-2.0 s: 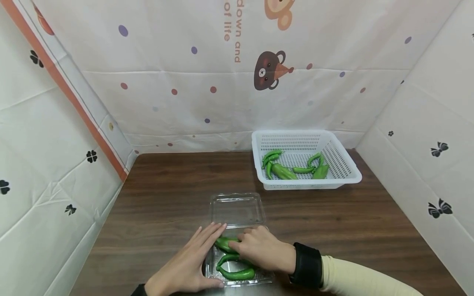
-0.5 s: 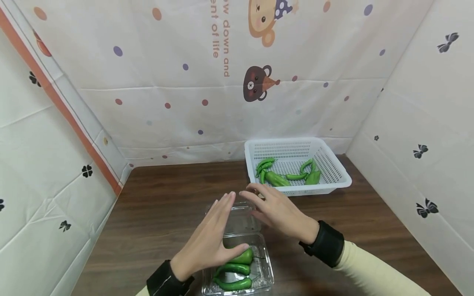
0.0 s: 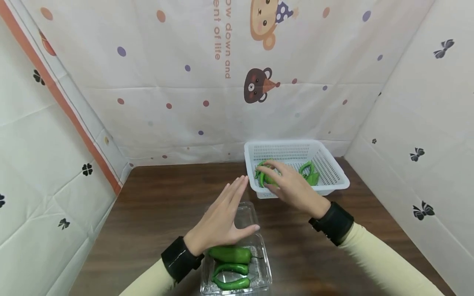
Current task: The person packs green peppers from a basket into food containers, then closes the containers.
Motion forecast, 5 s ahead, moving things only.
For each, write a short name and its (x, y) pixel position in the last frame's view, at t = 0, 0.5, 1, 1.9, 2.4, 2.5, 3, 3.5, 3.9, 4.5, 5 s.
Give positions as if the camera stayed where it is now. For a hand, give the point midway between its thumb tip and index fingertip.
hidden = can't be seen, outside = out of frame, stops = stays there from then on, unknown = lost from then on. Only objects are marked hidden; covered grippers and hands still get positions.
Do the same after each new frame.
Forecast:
bunch of slim green peppers: (307, 166) (307, 166) (307, 166) (307, 166) (307, 166) (307, 166) (307, 166) (307, 166) (307, 166) (299, 173) (299, 173)
left hand: (254, 205) (262, 195) (266, 191) (270, 187) (269, 188) (269, 188) (267, 191) (267, 193) (265, 194) unknown
right hand: (264, 179) (281, 161) (291, 156) (299, 159) (301, 160) (301, 161) (305, 165) (306, 167) (307, 170) (304, 170) (306, 177)

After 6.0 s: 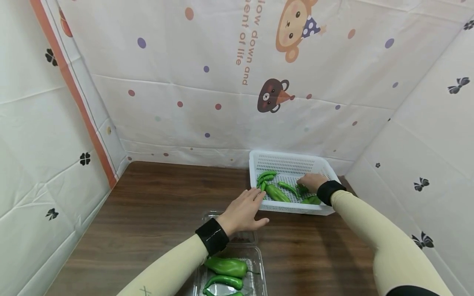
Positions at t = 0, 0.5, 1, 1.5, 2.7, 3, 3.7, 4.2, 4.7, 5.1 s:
bunch of slim green peppers: (302, 188) (303, 187) (304, 179) (303, 176) (291, 182) (287, 187) (279, 198) (274, 207) (266, 217) (257, 227)
left hand: (268, 208) (269, 208) (272, 204) (272, 203) (270, 206) (270, 206) (265, 213) (261, 223) (249, 233) (235, 242)
right hand: (305, 189) (307, 190) (308, 185) (305, 182) (290, 187) (285, 191) (275, 201) (270, 209) (263, 220) (254, 231)

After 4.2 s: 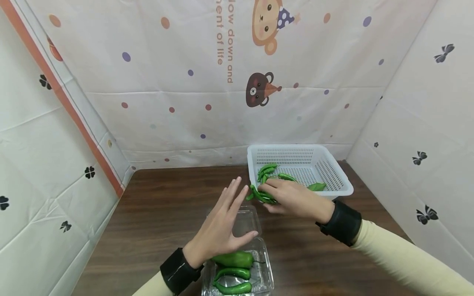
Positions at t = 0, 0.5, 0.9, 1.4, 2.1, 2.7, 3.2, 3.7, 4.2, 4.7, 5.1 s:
bunch of slim green peppers: (263, 196) (256, 206) (249, 216) (242, 232) (231, 253) (226, 260) (226, 265) (225, 264) (224, 269) (225, 273) (226, 274)
left hand: (253, 212) (242, 223) (229, 232) (221, 241) (220, 256) (219, 265) (221, 268) (220, 270) (220, 271) (221, 270) (223, 268)
right hand: (263, 199) (257, 210) (249, 222) (241, 236) (233, 260) (232, 271) (231, 275) (231, 274) (228, 277) stops

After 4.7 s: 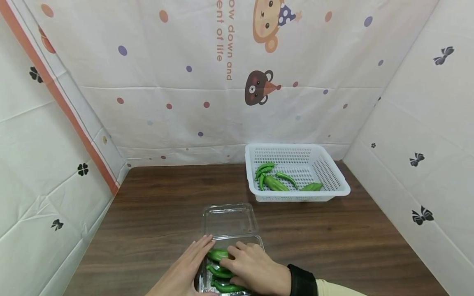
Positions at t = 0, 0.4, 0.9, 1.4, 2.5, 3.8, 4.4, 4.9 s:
bunch of slim green peppers: (221, 272) (222, 274) (227, 276) (233, 277) (233, 277) (233, 277) hidden hidden
left hand: (218, 270) (219, 267) (231, 243) (248, 205) (256, 182) (259, 185) stops
right hand: (225, 279) (226, 280) (230, 279) (237, 269) (266, 168) (269, 166) (266, 171) (266, 173)

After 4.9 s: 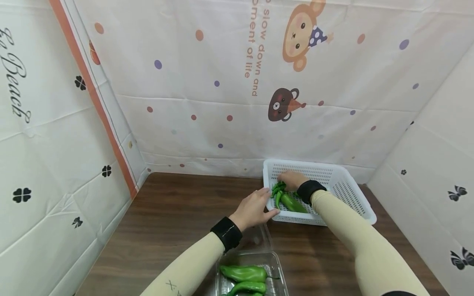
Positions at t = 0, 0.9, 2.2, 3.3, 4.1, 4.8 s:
pair of slim green peppers: (280, 187) (280, 187) (281, 188) (288, 177) (286, 183) (283, 192)
left hand: (277, 204) (277, 204) (278, 203) (274, 203) (275, 204) (273, 214)
right hand: (284, 188) (285, 190) (288, 191) (295, 181) (292, 184) (286, 194)

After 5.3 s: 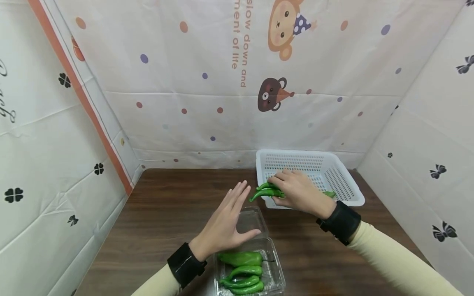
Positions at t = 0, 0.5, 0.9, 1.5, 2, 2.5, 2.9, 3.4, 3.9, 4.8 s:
pair of slim green peppers: (268, 191) (262, 201) (259, 211) (253, 225) (248, 236) (243, 246) (241, 248) (240, 250) stops
left hand: (257, 211) (252, 221) (249, 230) (241, 241) (234, 252) (235, 260) (235, 265) stops
right hand: (273, 192) (267, 203) (265, 211) (259, 226) (254, 238) (249, 247) (247, 250) (246, 252) stops

